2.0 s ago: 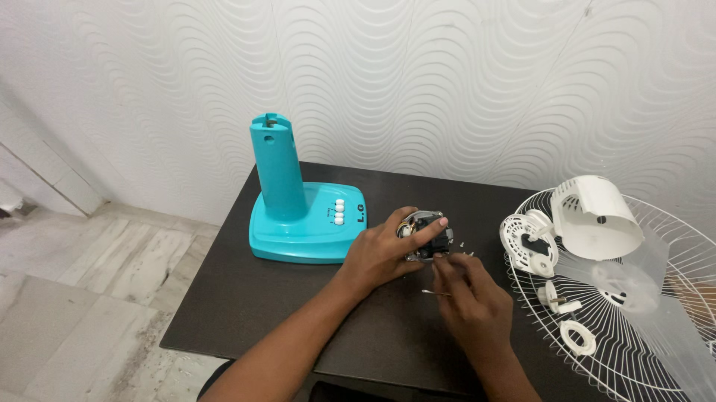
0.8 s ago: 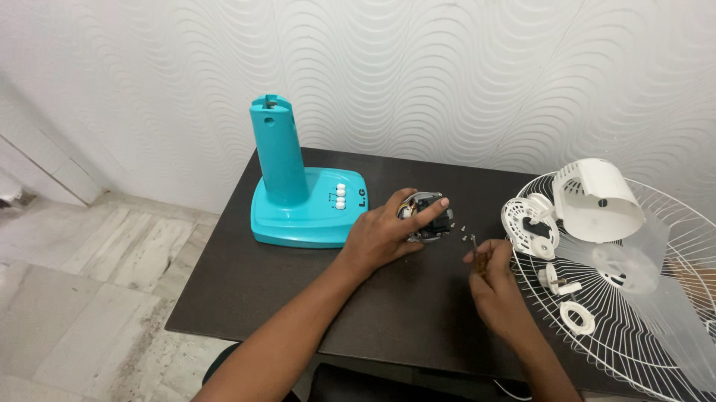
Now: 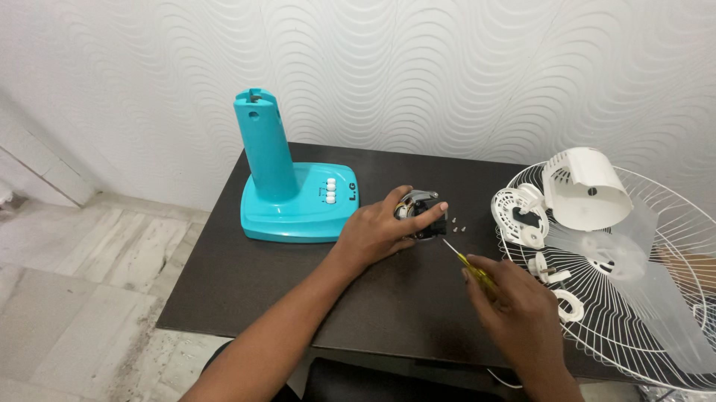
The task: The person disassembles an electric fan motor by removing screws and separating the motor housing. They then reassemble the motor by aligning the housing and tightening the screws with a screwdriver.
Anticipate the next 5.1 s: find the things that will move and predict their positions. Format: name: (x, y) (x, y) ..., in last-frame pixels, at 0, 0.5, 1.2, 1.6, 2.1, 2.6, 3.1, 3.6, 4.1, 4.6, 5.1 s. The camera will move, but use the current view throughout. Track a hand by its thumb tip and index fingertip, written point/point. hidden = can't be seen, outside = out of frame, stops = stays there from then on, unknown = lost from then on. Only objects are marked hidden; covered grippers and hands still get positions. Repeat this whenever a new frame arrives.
left hand: (419, 242)/(443, 206) (417, 243)/(445, 209) (426, 232)/(453, 216) (428, 235)/(454, 217) (429, 234)/(454, 216) (429, 231)/(456, 218) (428, 234)/(454, 219) (425, 236)/(452, 218) (426, 235)/(451, 216) (421, 240)/(451, 216) (421, 241)/(450, 217)
right hand: (466, 279)/(471, 261) (458, 274)/(464, 254) (462, 276)/(470, 261) (456, 276)/(467, 267) (462, 276)/(474, 264) (458, 275)/(481, 258) (460, 272)/(482, 264) (463, 274)/(484, 267) (460, 271)/(487, 280) (461, 270)/(482, 264) (459, 273)/(475, 259)

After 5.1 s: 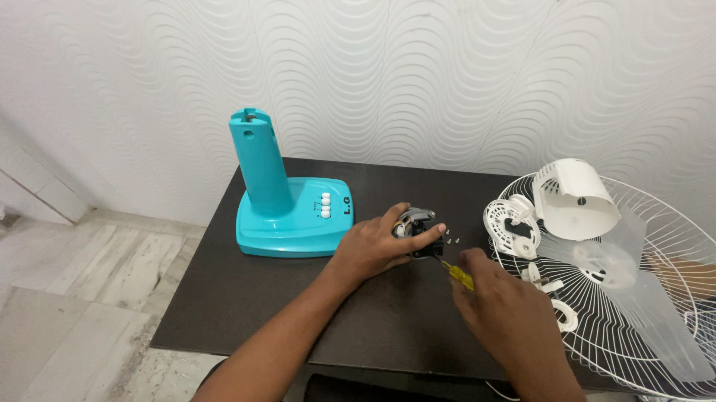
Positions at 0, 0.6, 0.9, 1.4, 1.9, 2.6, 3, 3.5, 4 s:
right hand: (452, 284)/(468, 270) (447, 279)/(474, 288) (448, 283)/(467, 282) (447, 276)/(466, 280) (446, 283)/(462, 273) (451, 285)/(468, 282) (447, 283)/(472, 289) (448, 281)/(469, 282) (450, 290)/(460, 270)

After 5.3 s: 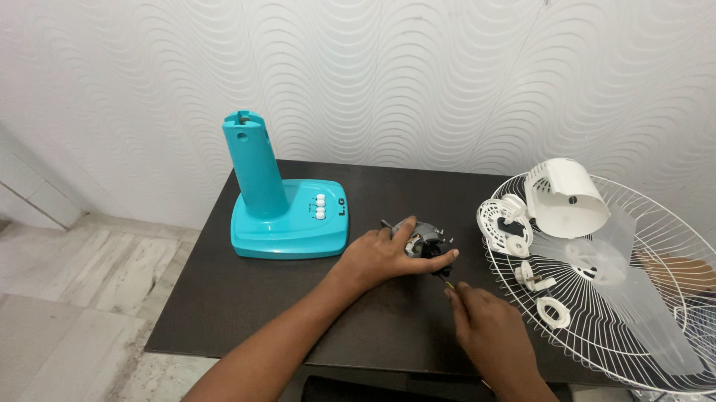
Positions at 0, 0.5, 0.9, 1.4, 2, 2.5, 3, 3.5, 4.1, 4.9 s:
grey and black fan motor: (423, 243) (421, 245) (415, 235) (393, 219) (395, 222) (396, 223) (410, 231) (411, 233) (390, 219) (382, 212)
yellow-handled screwdriver: (454, 290) (456, 291) (459, 281) (443, 255) (429, 243) (433, 249) (442, 264) (451, 272) (456, 278) hidden
left hand: (408, 241)/(453, 251) (410, 241)/(453, 251) (412, 256)/(439, 230) (406, 245)/(397, 192) (407, 247)/(407, 196) (405, 252)/(410, 200) (406, 248)/(434, 225) (398, 230)/(438, 229) (394, 244)/(403, 197) (397, 234)/(386, 182)
right hand: (449, 297)/(457, 287) (455, 287)/(451, 296) (466, 287)/(455, 287) (460, 279)/(450, 258) (446, 260)/(432, 241) (436, 265)/(436, 242) (440, 278)/(447, 262) (438, 277)/(441, 261) (447, 282)/(452, 269) (420, 240)/(419, 232)

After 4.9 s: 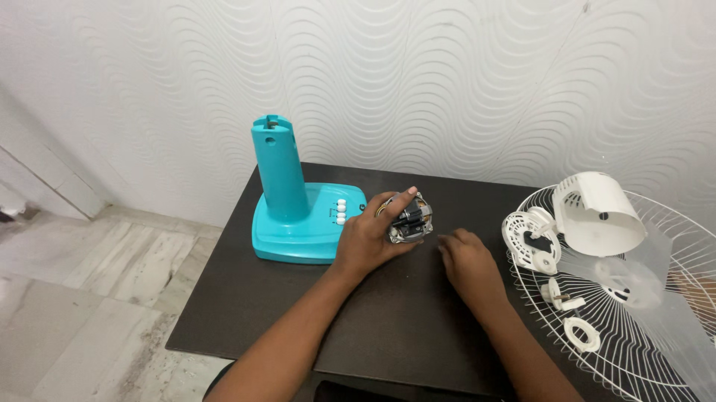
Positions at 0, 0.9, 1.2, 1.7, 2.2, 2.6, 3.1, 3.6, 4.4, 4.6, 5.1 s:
grey and black fan motor: (406, 218) (417, 226) (422, 235) (426, 239) (426, 237) (424, 234) (433, 237) stops
yellow-handled screwdriver: hidden (499, 328) (499, 328) (499, 328) (499, 328) (499, 328) (499, 328) (499, 328) (499, 328) (499, 328) (485, 313)
small silver screw: hidden (443, 269) (436, 272) (439, 266) (432, 269) (429, 276) (435, 266) (437, 264) (431, 257) stops
left hand: (420, 241)/(413, 188) (421, 249)/(431, 202) (420, 259)/(441, 215) (420, 259)/(429, 212) (419, 257)/(429, 209) (421, 258)/(426, 206) (424, 261)/(437, 205) (433, 258)/(423, 206) (428, 260)/(428, 207) (426, 261)/(430, 210) (425, 261)/(434, 213)
right hand: (442, 248)/(441, 239) (442, 271)/(446, 252) (436, 271)/(441, 265) (443, 275)/(440, 265) (434, 277)/(433, 269) (428, 282)/(431, 275) (434, 277)/(435, 268) (439, 274)/(442, 267) (430, 266)/(436, 257) (432, 265)/(437, 257) (436, 263)/(439, 256)

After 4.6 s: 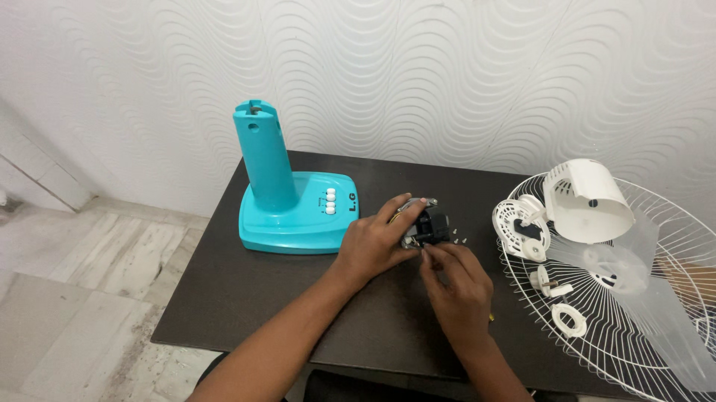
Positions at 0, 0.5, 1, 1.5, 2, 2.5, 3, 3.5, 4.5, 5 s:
yellow-handled screwdriver: (490, 316) (477, 301) (464, 288) (463, 288) (449, 274) stops
right hand: (424, 255)/(429, 246) (428, 253)/(431, 246) (448, 267)/(452, 256) (458, 295)/(463, 282) (450, 286)/(451, 267) (444, 283)/(448, 263) (445, 283)/(459, 278) (446, 282)/(460, 283) (446, 284)/(463, 264) (447, 285)/(463, 270)

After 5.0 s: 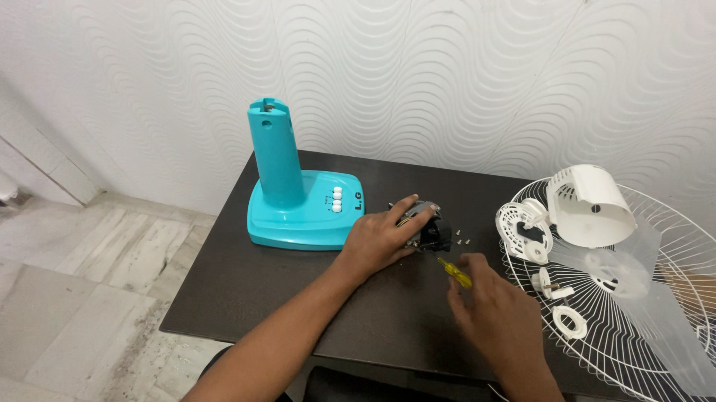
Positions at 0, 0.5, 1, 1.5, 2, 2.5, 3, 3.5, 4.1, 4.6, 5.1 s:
yellow-handled screwdriver: (455, 272) (456, 272) (456, 272) (454, 273) (455, 272) (457, 270) (456, 272) (448, 273) (443, 279) (460, 288) (458, 289)
left hand: (414, 247)/(433, 206) (415, 247)/(428, 213) (416, 248)/(426, 213) (414, 250)/(426, 214) (414, 249)/(427, 213) (415, 248)/(428, 212) (416, 249)/(429, 215) (418, 243)/(434, 217) (412, 232)/(429, 210) (413, 233)/(431, 212) (417, 246)/(434, 211)
right hand: (451, 283)/(467, 269) (451, 281)/(465, 266) (452, 282)/(465, 268) (449, 282)/(468, 278) (450, 275)/(467, 281) (447, 277)/(468, 261) (452, 280)/(468, 272) (445, 281)/(453, 269) (439, 287)/(447, 272) (447, 279)/(452, 276) (451, 290)/(454, 282)

